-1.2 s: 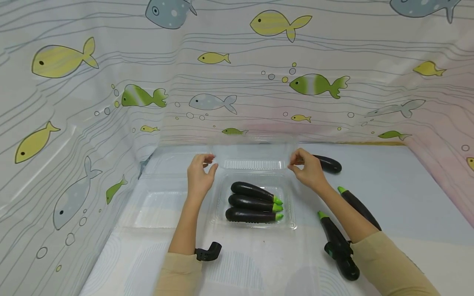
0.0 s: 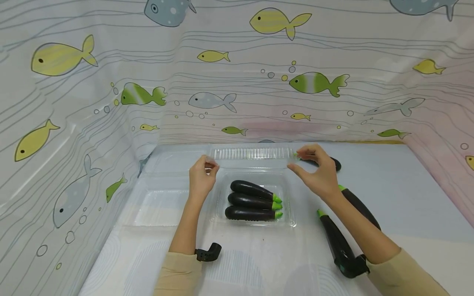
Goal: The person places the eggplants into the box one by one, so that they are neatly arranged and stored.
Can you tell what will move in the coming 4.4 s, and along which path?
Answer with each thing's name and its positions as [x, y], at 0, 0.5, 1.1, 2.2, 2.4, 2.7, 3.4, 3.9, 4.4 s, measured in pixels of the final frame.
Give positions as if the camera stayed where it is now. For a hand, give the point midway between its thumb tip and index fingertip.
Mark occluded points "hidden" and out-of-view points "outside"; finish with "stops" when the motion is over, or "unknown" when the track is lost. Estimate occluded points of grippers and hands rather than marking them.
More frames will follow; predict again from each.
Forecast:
left hand: [212, 165] [212, 170] [208, 178] [209, 222] [210, 225] [209, 225] [206, 220] [208, 221] [195, 215]
right hand: [291, 160] [291, 170] [290, 181] [287, 225] [287, 226] [285, 227] [285, 228] [285, 224] [285, 213]

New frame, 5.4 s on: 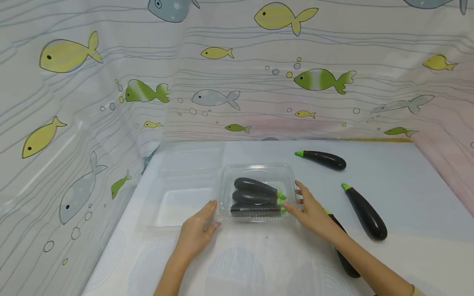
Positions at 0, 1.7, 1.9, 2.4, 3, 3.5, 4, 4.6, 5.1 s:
clear plastic clamshell box of three eggplants: [258, 193] [410, 172] stops
clear plastic clamshell box: [186, 187] [267, 192] [271, 192] [275, 188] [279, 185] stops
dark eggplant with green stem: [342, 246] [342, 246] [342, 246] [342, 246] [342, 246] [342, 246] [342, 246] [351, 241] [349, 237]
left hand: [213, 214] [296, 231] [306, 229] [317, 216] [282, 209] [248, 204] unknown
right hand: [287, 192] [438, 192] [431, 193] [421, 191] [368, 191] [333, 213] [334, 225] [339, 238] [348, 248]

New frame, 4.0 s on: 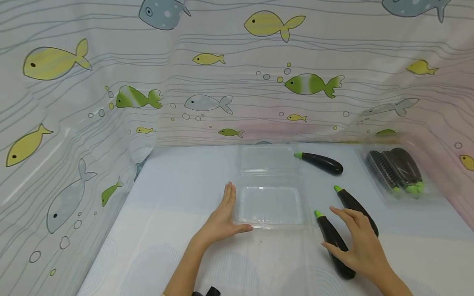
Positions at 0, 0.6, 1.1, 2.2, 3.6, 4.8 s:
dark eggplant with green stem: [335, 245] [334, 244] [336, 240] [356, 215] [299, 199] [270, 208]
right hand: [325, 227] [330, 240] [339, 249] [359, 221] [304, 205] [274, 211]

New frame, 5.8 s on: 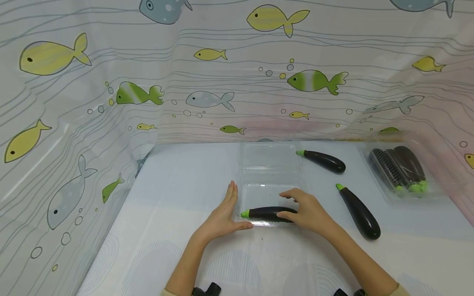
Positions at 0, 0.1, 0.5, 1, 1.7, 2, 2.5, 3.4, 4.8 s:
dark eggplant with green stem: [360, 212] [360, 212] [360, 212] [360, 212] [360, 212] [360, 212] [359, 211] [357, 197] [287, 189]
right hand: [276, 207] [277, 205] [287, 204] [305, 204] [339, 208] [349, 212] [359, 215] [360, 204] [292, 193]

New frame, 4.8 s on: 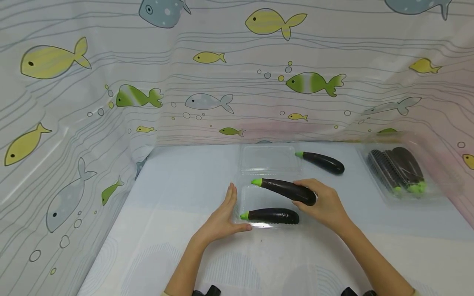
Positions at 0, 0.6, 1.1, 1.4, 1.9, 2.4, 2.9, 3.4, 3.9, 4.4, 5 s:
dark eggplant with green stem: [286, 190] [277, 195] [275, 201] stops
dark eggplant with green stem: [321, 161] [321, 161] [321, 161] [321, 161] [321, 161] [321, 161] [321, 161] [321, 161] [321, 161] [323, 160] [330, 167]
right hand: [291, 194] [283, 199] [280, 202] [283, 197] [295, 197] [311, 187] [323, 177] [326, 169] [326, 163] [329, 164] [338, 173]

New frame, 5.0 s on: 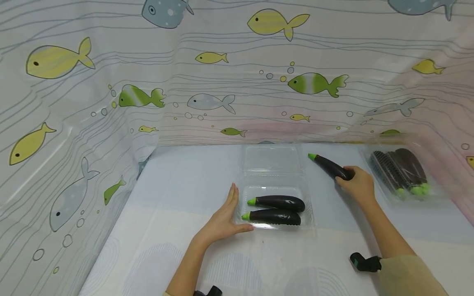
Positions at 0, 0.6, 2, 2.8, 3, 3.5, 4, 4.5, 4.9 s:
dark eggplant with green stem: [332, 168] [328, 164] [280, 173] [276, 184] [276, 188] stops
right hand: [340, 174] [338, 171] [292, 179] [284, 187] [283, 188] [285, 186] [289, 180] [294, 171] [297, 167]

